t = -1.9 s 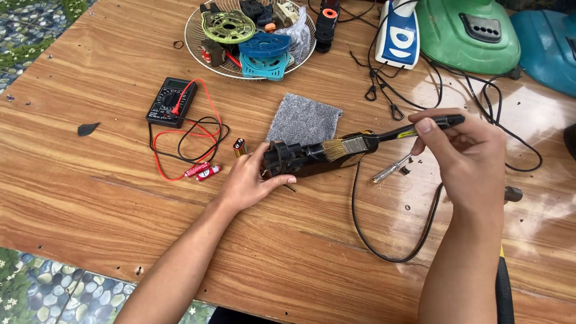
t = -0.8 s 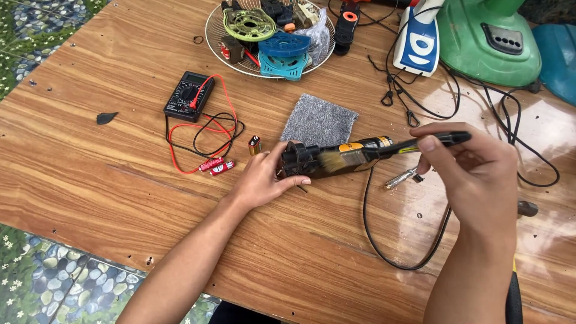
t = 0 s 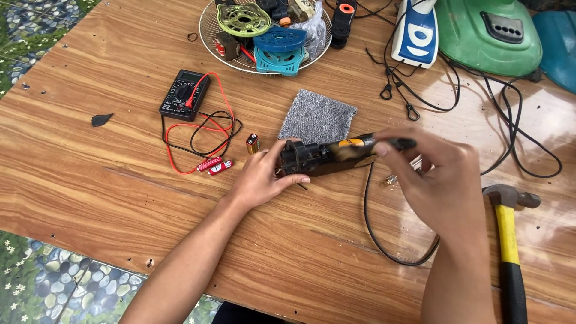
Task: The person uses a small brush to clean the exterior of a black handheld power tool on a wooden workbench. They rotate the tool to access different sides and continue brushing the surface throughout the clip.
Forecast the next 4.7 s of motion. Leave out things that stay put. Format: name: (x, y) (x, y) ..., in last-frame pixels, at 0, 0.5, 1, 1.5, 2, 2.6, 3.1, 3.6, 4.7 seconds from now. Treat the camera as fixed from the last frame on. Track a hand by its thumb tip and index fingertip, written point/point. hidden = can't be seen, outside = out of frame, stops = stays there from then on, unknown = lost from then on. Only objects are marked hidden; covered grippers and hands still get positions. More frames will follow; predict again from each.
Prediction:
small black-handled paintbrush: (382, 148) (346, 160) (369, 152) (359, 156) (379, 150) (404, 138) (404, 133) (402, 136) (383, 144)
right hand: (378, 149)/(374, 142) (356, 163)/(354, 150) (369, 156)/(369, 144) (372, 152)/(370, 141) (382, 155)/(379, 143) (402, 137)/(405, 129) (419, 128)/(420, 120) (418, 137)/(419, 125) (399, 140)/(399, 130)

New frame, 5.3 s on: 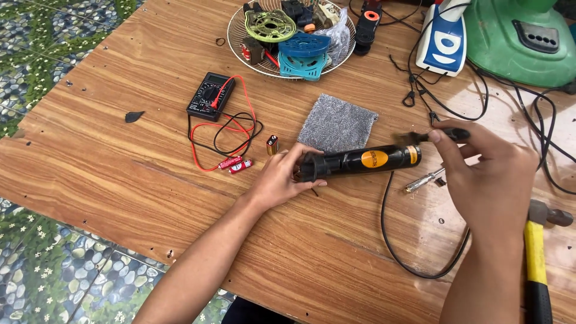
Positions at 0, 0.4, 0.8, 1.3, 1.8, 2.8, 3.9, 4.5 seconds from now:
black plastic housing with orange labels: (357, 162) (359, 168) (361, 170) (361, 170) (363, 175) (364, 174) (360, 171) (358, 170)
small black-handled paintbrush: (428, 137) (419, 147) (443, 150) (396, 154) (391, 153) (424, 151) (393, 174) (391, 166)
left hand: (323, 188)/(318, 154) (303, 184)/(324, 162) (300, 179)/(328, 165) (301, 172)/(329, 165) (319, 175)/(327, 171) (315, 174)/(334, 171) (305, 179)/(332, 167) (307, 181)/(333, 169)
right hand: (433, 134)/(435, 128) (442, 138)/(439, 138) (457, 134)/(461, 137) (417, 139)/(417, 138) (413, 140)/(411, 139) (451, 133)/(450, 132) (412, 153)/(410, 153) (404, 156)/(404, 158)

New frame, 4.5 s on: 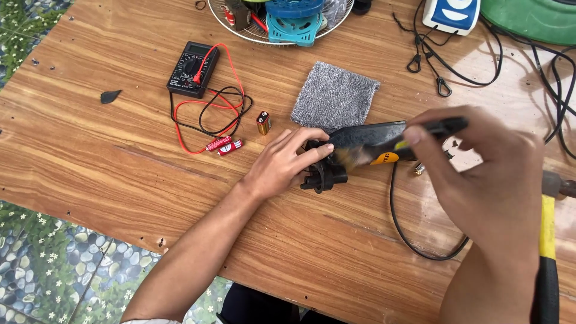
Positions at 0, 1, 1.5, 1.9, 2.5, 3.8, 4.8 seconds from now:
black plastic housing with orange labels: (358, 148) (355, 136) (354, 133) (351, 130) (341, 124) (341, 133) (344, 127)
small black-handled paintbrush: (396, 145) (389, 155) (366, 166) (339, 165) (411, 108) (437, 105) (421, 118)
left hand: (303, 162)/(331, 148) (328, 164)/(309, 128) (328, 160)/(306, 128) (330, 154)/(296, 142) (318, 139)/(289, 101) (296, 116)/(292, 135) (291, 114)/(305, 138)
right hand: (412, 133)/(411, 135) (405, 160)/(421, 150) (372, 171)/(381, 168) (355, 169)/(367, 165) (425, 93)/(428, 94) (463, 89)/(464, 94) (450, 96)/(452, 96)

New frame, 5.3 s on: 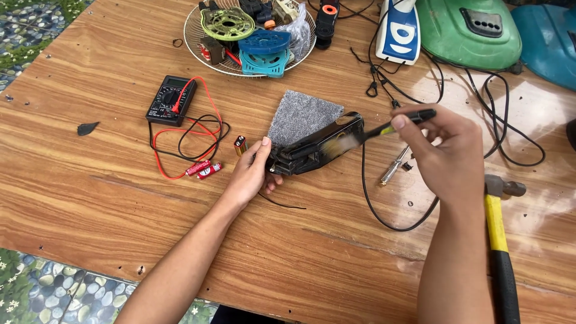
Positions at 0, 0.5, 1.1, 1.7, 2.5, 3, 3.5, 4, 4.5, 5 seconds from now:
small black-handled paintbrush: (378, 131) (384, 129) (382, 138) (380, 132) (383, 130) (371, 157) (375, 136) stops
right hand: (400, 115)/(399, 112) (403, 112)/(403, 114) (393, 123)/(397, 122) (388, 121)/(391, 122) (394, 115)/(398, 121) (376, 135)/(392, 145) (377, 124)/(382, 125) (380, 118)/(387, 118) (372, 127)/(380, 126) (371, 128)/(382, 134)

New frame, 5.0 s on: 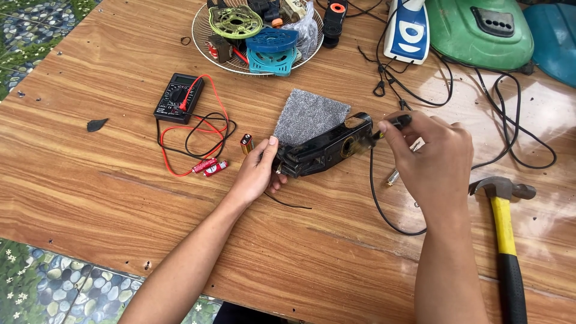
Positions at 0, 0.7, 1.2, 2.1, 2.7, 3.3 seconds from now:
small black-handled paintbrush: (380, 134) (380, 135) (408, 120) (436, 112) (417, 121) (382, 141)
left hand: (276, 138)/(284, 154) (277, 139)/(285, 152) (285, 147)/(281, 154) (299, 172)/(289, 154) (266, 139)/(268, 149) (259, 136)/(266, 149)
right hand: (379, 127)/(390, 133) (386, 123)/(390, 124) (429, 104)/(430, 108) (472, 104)/(470, 104) (442, 106)/(442, 112) (396, 120)/(400, 126)

